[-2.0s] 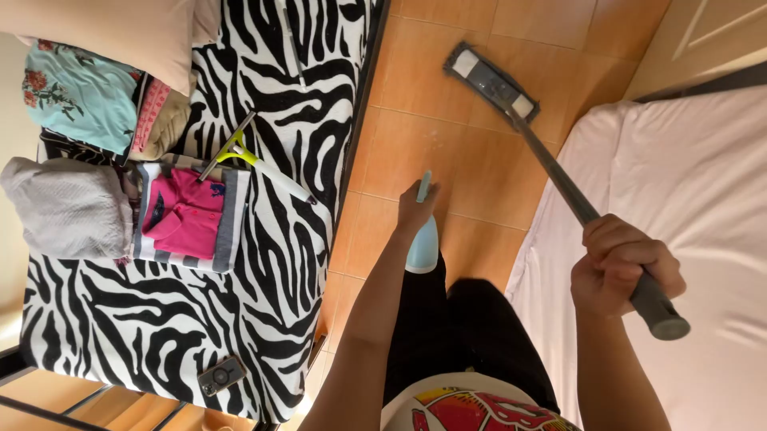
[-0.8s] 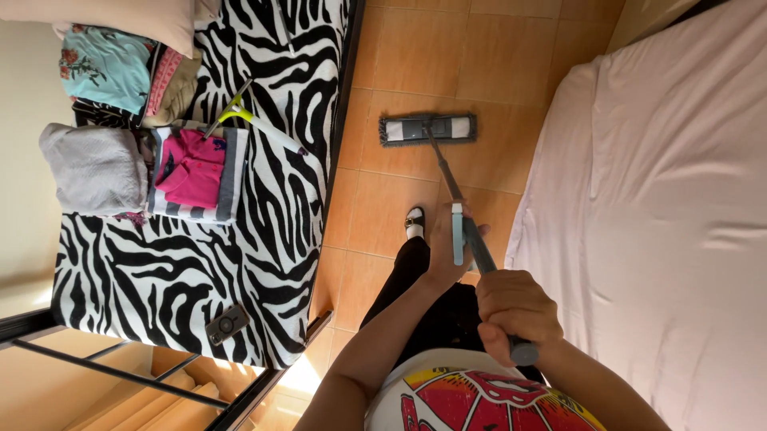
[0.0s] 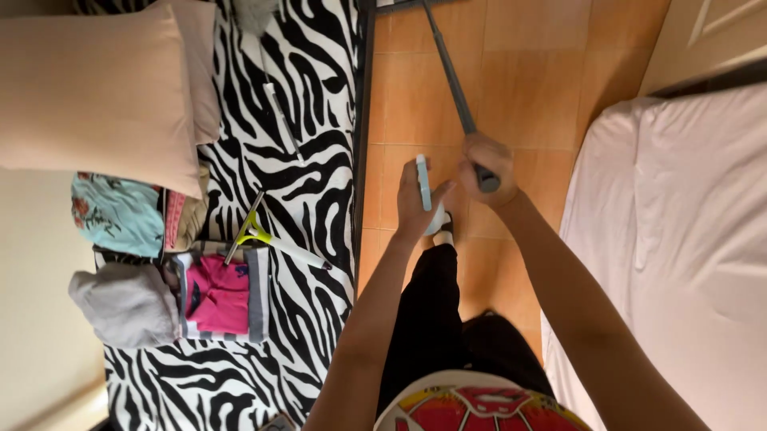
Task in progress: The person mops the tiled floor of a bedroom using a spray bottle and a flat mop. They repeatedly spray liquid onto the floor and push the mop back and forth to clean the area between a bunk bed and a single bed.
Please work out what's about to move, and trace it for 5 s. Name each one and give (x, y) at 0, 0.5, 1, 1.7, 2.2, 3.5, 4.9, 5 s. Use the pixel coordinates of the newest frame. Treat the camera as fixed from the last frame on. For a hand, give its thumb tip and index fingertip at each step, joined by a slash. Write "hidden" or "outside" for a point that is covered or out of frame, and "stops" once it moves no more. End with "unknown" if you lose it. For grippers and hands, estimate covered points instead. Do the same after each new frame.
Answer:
gray flat mop: (453, 81) (483, 90) outside outside outside outside outside outside
light blue spray bottle: (430, 204) (493, 168) (517, 94) (509, 31) (511, 46) (525, 94) (513, 81) (513, 87)
left hand: (451, 183)/(428, 160) (521, 156)/(504, 146) (546, 88)/(535, 58) (529, 17)/outside (537, 33)/(523, 12) (549, 80)/(540, 50) (536, 76)/(525, 45) (535, 83)/(524, 54)
right hand: (463, 161)/(471, 170) (545, 195)/(541, 216) (608, 33)/(603, 71) outside/(565, 0) (551, 24)/(555, 35) (638, 47)/(638, 79) (607, 30)/(609, 51) (623, 52)/(626, 77)

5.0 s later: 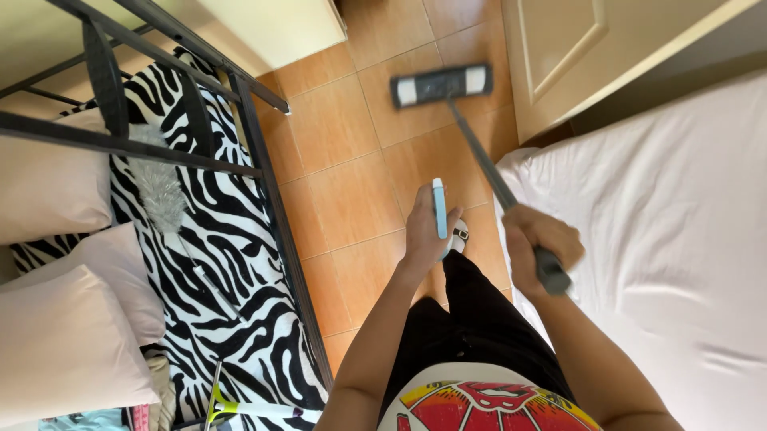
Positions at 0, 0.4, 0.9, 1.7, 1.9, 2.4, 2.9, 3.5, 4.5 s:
gray flat mop: (478, 151) (479, 236) (503, 273) outside outside outside outside outside outside
light blue spray bottle: (441, 217) (446, 278) (453, 351) (488, 410) outside outside outside outside (402, 428)
left hand: (459, 210)/(440, 187) (464, 265)/(449, 246) (463, 303)/(455, 306) (475, 361)/(469, 363) (482, 382)/(473, 383) (475, 400)/(470, 400) (460, 420)/(454, 423) outside (387, 385)/(384, 390)
right hand: (514, 225)/(525, 246) (533, 309)/(544, 327) (552, 329)/(563, 347) outside outside outside outside outside outside

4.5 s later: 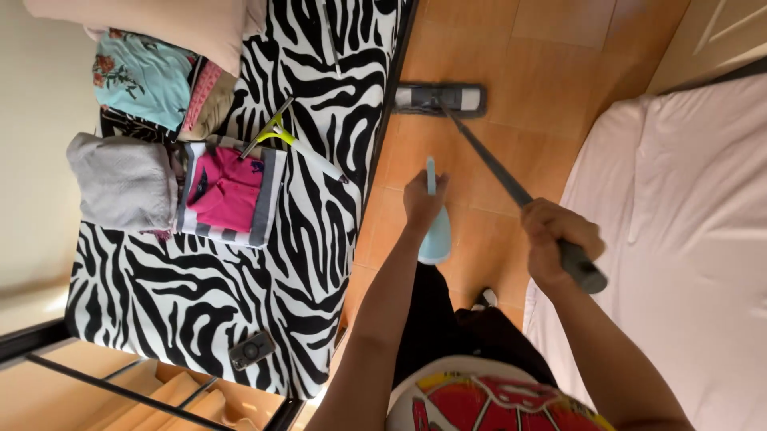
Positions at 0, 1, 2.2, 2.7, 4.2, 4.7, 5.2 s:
gray flat mop: (487, 157) (512, 108) (538, 129) (534, 130) (548, 96) (615, 75) (565, 111)
light blue spray bottle: (435, 224) (455, 157) (474, 149) (477, 153) (463, 190) (478, 197) (498, 202)
left hand: (447, 176)/(437, 186) (475, 101)/(467, 104) (505, 99)/(492, 107) (515, 100)/(497, 111) (488, 166)/(477, 150) (504, 185)/(494, 164) (515, 195)/(515, 162)
right hand: (541, 227)/(552, 247) (534, 197)/(545, 214) (534, 233)/(543, 251) (512, 228)/(532, 246) (551, 165)/(562, 189) (635, 220)/(630, 242) (534, 183)/(541, 198)

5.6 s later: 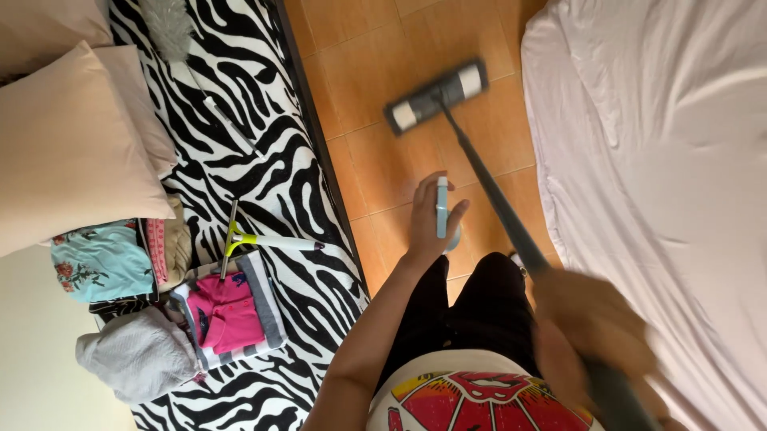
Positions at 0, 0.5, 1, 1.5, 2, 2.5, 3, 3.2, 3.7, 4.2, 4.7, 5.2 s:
gray flat mop: (482, 174) (518, 214) (570, 228) (573, 214) (585, 232) (555, 287) outside outside outside outside outside outside
light blue spray bottle: (445, 217) (504, 253) (558, 258) (572, 268) (586, 282) (573, 321) outside outside outside outside outside outside
left hand: (468, 204)/(449, 180) (532, 252)/(524, 219) (586, 244)/(565, 232) (604, 254)/(578, 233) (614, 264)/(591, 257) (592, 292)/(565, 285) (641, 417)/(617, 409) outside outside (559, 428)/(535, 420) outside outside
right hand: (544, 335)/(557, 357) (629, 356)/(640, 369) outside (652, 334)/(655, 349) (675, 378)/(688, 391) outside outside outside outside outside outside outside

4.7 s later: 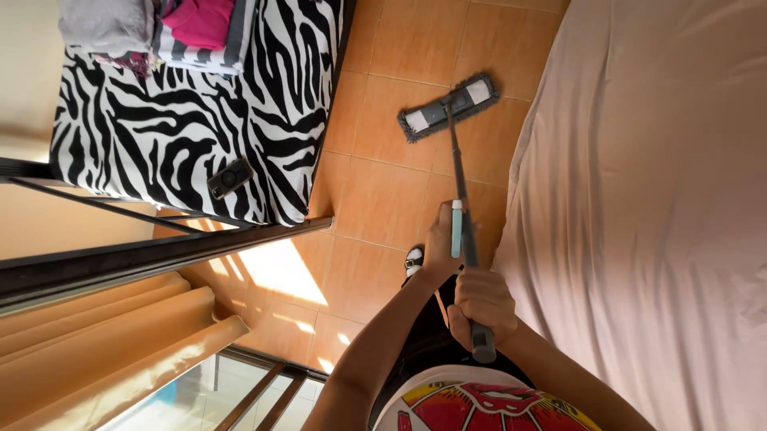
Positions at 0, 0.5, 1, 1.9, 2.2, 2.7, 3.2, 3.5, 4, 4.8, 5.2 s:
gray flat mop: (459, 174) (484, 153) (493, 150) (505, 131) (521, 111) outside outside outside outside outside outside
light blue spray bottle: (457, 232) (464, 223) (477, 234) (466, 214) (498, 186) (525, 81) outside outside outside outside outside
left hand: (478, 217)/(463, 198) (484, 216)/(469, 189) (494, 230)/(483, 206) (486, 209)/(469, 181) (517, 180)/(502, 152) (547, 71)/(533, 45) outside outside outside outside outside
right hand: (452, 293)/(470, 310) (495, 217)/(498, 232) (499, 244)/(503, 249) (492, 195)/(497, 210) (526, 183)/(529, 201) (555, 52)/(559, 78) outside outside outside outside outside

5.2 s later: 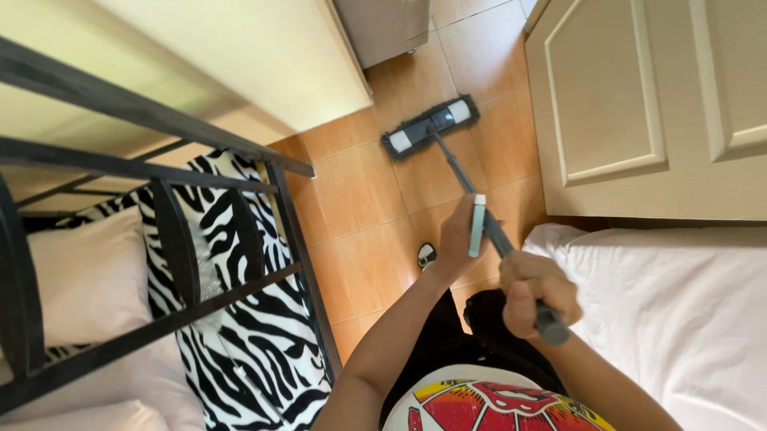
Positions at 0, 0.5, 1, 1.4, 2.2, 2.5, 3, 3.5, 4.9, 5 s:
gray flat mop: (461, 176) (479, 170) (487, 154) (497, 155) (490, 160) (493, 155) (489, 153) (511, 178) outside outside
light blue spray bottle: (476, 227) (489, 215) (481, 208) (481, 223) (466, 235) (467, 240) (470, 240) (473, 247) (508, 330) (519, 337)
left hand: (502, 219)/(484, 202) (517, 207)/(500, 188) (497, 212)/(488, 188) (500, 226)/(492, 198) (493, 237)/(476, 209) (493, 239)/(476, 211) (490, 245)/(480, 216) (499, 249)/(486, 222) (511, 272)/(498, 276) (526, 282)/(508, 283)
right hand: (523, 273)/(528, 289) (542, 258)/(552, 281) (498, 246)/(505, 260) (516, 227)/(519, 248) (515, 230)/(524, 248) (510, 221)/(515, 237) (490, 234)/(493, 245) (539, 251)/(544, 264) outside outside

